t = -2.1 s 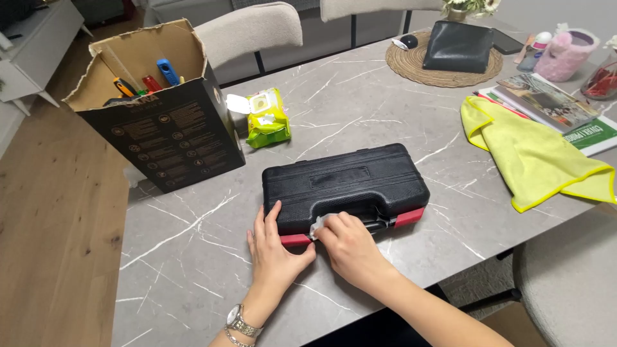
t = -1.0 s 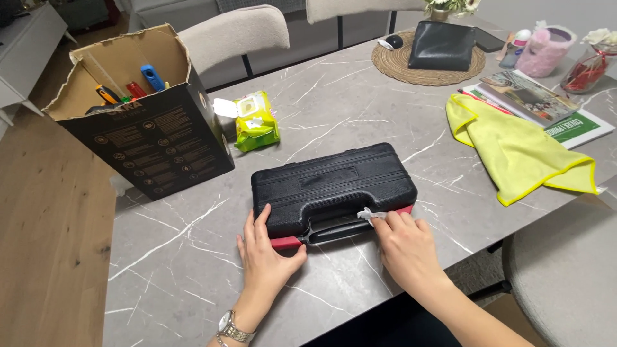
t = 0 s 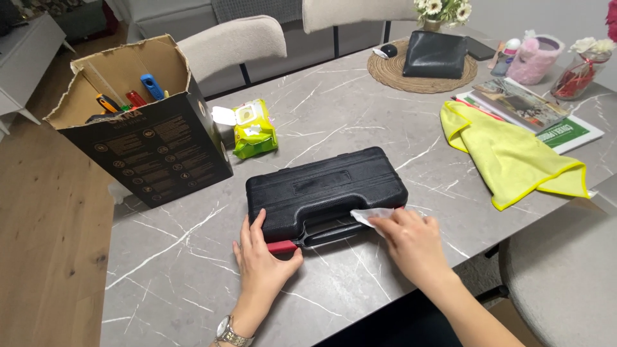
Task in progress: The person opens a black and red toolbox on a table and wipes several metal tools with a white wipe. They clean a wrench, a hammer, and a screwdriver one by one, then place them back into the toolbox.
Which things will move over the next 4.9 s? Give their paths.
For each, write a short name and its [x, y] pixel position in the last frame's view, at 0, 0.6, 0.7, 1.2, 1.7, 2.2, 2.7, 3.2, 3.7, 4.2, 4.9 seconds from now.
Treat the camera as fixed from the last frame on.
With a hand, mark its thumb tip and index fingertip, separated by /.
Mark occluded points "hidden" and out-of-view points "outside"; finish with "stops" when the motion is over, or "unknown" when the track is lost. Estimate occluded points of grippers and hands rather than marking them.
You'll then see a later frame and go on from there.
black and red toolbox: [326, 199] [326, 199] [326, 199] [326, 199] [326, 199] [326, 199] [328, 198] [327, 196] [325, 184] [320, 176] [322, 178]
white wipe: [371, 216] [383, 211] [410, 210] [397, 203] [269, 232] [376, 245] [418, 218] [437, 218] [404, 175] [392, 165] [391, 167]
left hand: [299, 252]/[263, 213] [298, 252]/[263, 213] [298, 252]/[262, 213] [298, 251]/[262, 213] [287, 248]/[261, 216] [299, 249]/[261, 213] [269, 248]/[246, 182] [260, 220]/[252, 171] [225, 124]/[255, 148] [249, 157]/[238, 141] [250, 166]/[236, 151]
right hand: [383, 234]/[372, 220] [397, 221]/[391, 214] [415, 213]/[414, 208] [402, 218]/[396, 209] [280, 252]/[281, 252] [381, 214]/[381, 229] [392, 212]/[396, 183] [400, 187]/[402, 170] [388, 139]/[385, 123] [374, 131]/[371, 128] [364, 138]/[361, 130]

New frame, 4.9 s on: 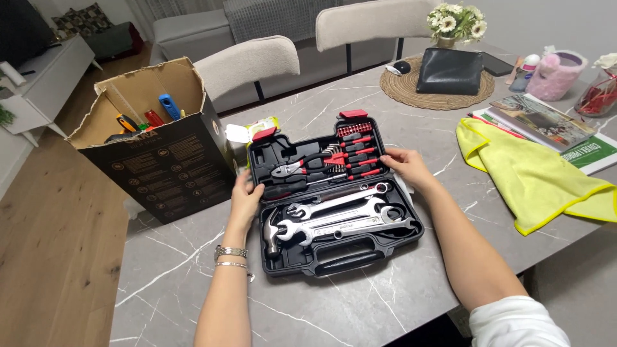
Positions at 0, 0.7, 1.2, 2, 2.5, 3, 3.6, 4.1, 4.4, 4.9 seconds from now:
black and red toolbox: [334, 199] [333, 204] [330, 201] [331, 207] [330, 210] [333, 212] [329, 214] stops
white wipe: [405, 187] [416, 190] [392, 188] [395, 192] [394, 194] [392, 195] [392, 190] [410, 158] [413, 148] [316, 110]
silver combination wrench: [339, 200] [339, 200] [339, 200] [339, 200] [339, 200] [339, 200] [339, 200] [346, 207] [348, 197] [281, 135]
left hand: [261, 185]/[247, 169] [258, 178]/[255, 152] [248, 167]/[247, 154] [232, 169]/[260, 166] [245, 159]/[254, 153] [250, 168]/[250, 158] [270, 173]/[266, 156] [327, 220]/[317, 215] [319, 219]/[325, 209] [282, 162]/[291, 160]
right hand: [377, 158]/[374, 149] [395, 164]/[393, 144] [381, 164]/[377, 153] [379, 170]/[374, 172] [381, 173]/[377, 175] [380, 173]/[378, 176] [391, 160]/[391, 171] [425, 139]/[418, 138] [429, 134]/[422, 132] [336, 105]/[332, 102]

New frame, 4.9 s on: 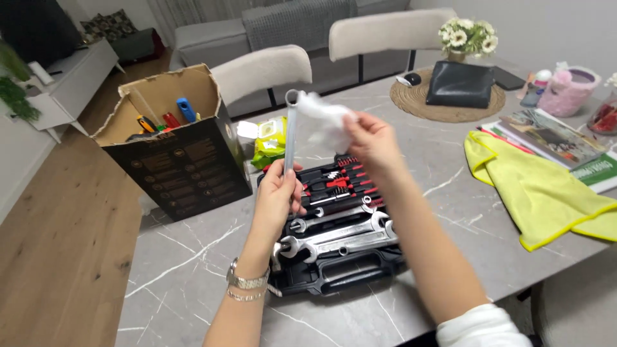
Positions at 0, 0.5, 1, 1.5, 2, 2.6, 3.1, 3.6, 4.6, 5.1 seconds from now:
white wipe: [326, 120] [327, 153] [302, 163] [329, 138] [300, 162] [313, 147] [331, 152] [315, 168] [311, 200] [357, 132]
silver combination wrench: [290, 145] [278, 159] [300, 160] [321, 170] [310, 157] [309, 168] [282, 181] [257, 187] [259, 209] [303, 171]
left hand: [291, 169]/[300, 168] [283, 185]/[292, 182] [298, 188]/[309, 184] [315, 200]/[324, 207] [297, 189]/[306, 203] [293, 191]/[301, 212] [263, 199]/[256, 214] [244, 199]/[240, 209] [247, 219]/[240, 225] [300, 191]/[300, 191]
right hand: [346, 116]/[341, 113] [340, 147]/[345, 139] [310, 153]/[306, 150] [343, 127]/[335, 137] [316, 153]/[306, 162] [325, 137]/[317, 148] [328, 154]/[328, 136] [311, 163]/[309, 155] [311, 192]/[303, 193] [361, 125]/[358, 120]

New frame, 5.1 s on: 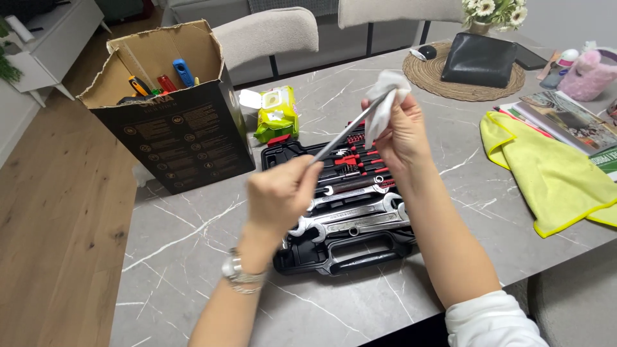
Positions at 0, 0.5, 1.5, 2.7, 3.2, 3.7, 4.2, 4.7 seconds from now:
white wipe: [384, 100] [384, 105] [383, 101] [336, 121] [373, 86] [364, 111] [367, 101] [364, 106]
silver combination wrench: [337, 141] [333, 139] [338, 139] [334, 121] [338, 129] [322, 147] [323, 140] [320, 146]
left hand: [320, 164]/[320, 164] [300, 166]/[302, 165] [316, 166]/[314, 167] [313, 152]/[320, 171] [313, 157]/[314, 166] [299, 164]/[294, 173] [297, 159]/[295, 167] [296, 165]/[292, 169]
right hand: [389, 93]/[386, 87] [391, 102]/[390, 92] [397, 96]/[394, 87] [353, 112]/[331, 101] [387, 94]/[382, 83] [370, 110]/[373, 99] [376, 101]/[375, 92] [374, 109]/[381, 97]

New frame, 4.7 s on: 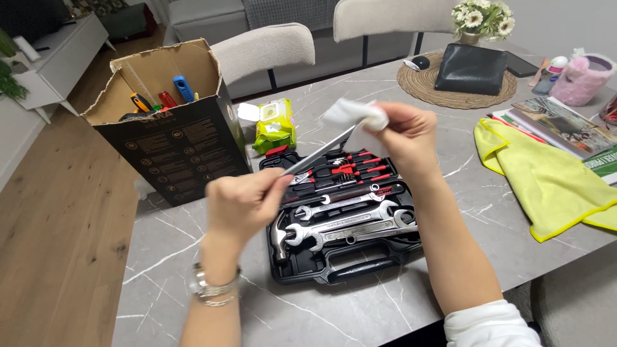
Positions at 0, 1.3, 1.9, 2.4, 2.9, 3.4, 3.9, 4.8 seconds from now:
white wipe: [355, 118] [333, 147] [374, 106] [347, 121] [328, 126] [336, 141] [346, 125] [350, 121]
silver combination wrench: [312, 157] [287, 175] [333, 154] [278, 133] [298, 156] [291, 167] [321, 158] [338, 155]
left hand: [289, 176]/[286, 180] [266, 186]/[261, 189] [314, 176]/[317, 177] [258, 157]/[267, 169] [278, 168]/[283, 175] [271, 180]/[275, 188] [305, 177]/[306, 188] [320, 174]/[323, 195]
right hand: [364, 120]/[370, 109] [343, 147]/[334, 143] [384, 106]/[378, 101] [358, 113]/[342, 109] [341, 126]/[333, 119] [336, 129]/[336, 132] [361, 113]/[353, 113] [376, 112]/[353, 119]

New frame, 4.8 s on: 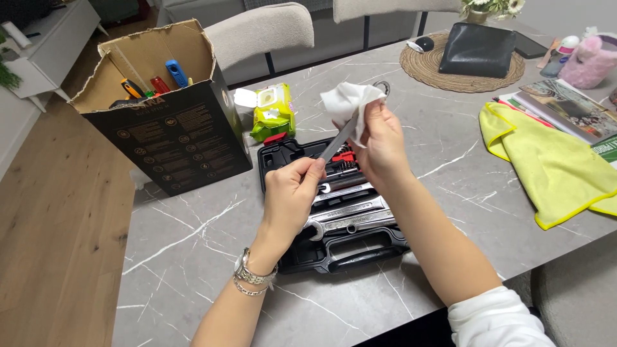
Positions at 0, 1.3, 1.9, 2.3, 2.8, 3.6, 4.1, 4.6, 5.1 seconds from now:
white wipe: [352, 104] [351, 106] [334, 121] [317, 144] [320, 182] [342, 123] [340, 126] [349, 120] [351, 122]
silver combination wrench: [339, 141] [339, 137] [350, 109] [335, 100] [284, 160] [284, 134] [312, 146] stops
left hand: [320, 160]/[324, 183] [316, 164]/[328, 174] [322, 170]/[332, 164] [317, 167]/[323, 169] [279, 151]/[273, 134] [279, 145]/[269, 151] [309, 156]/[300, 160] [314, 159]/[303, 157] [306, 163]/[296, 158]
right hand: [380, 94]/[355, 102] [371, 95]/[358, 106] [352, 117]/[346, 130] [327, 127]/[316, 144] [306, 151]/[330, 177] [347, 115]/[328, 108] [343, 113]/[338, 108] [361, 103]/[350, 108] [369, 96]/[351, 112]

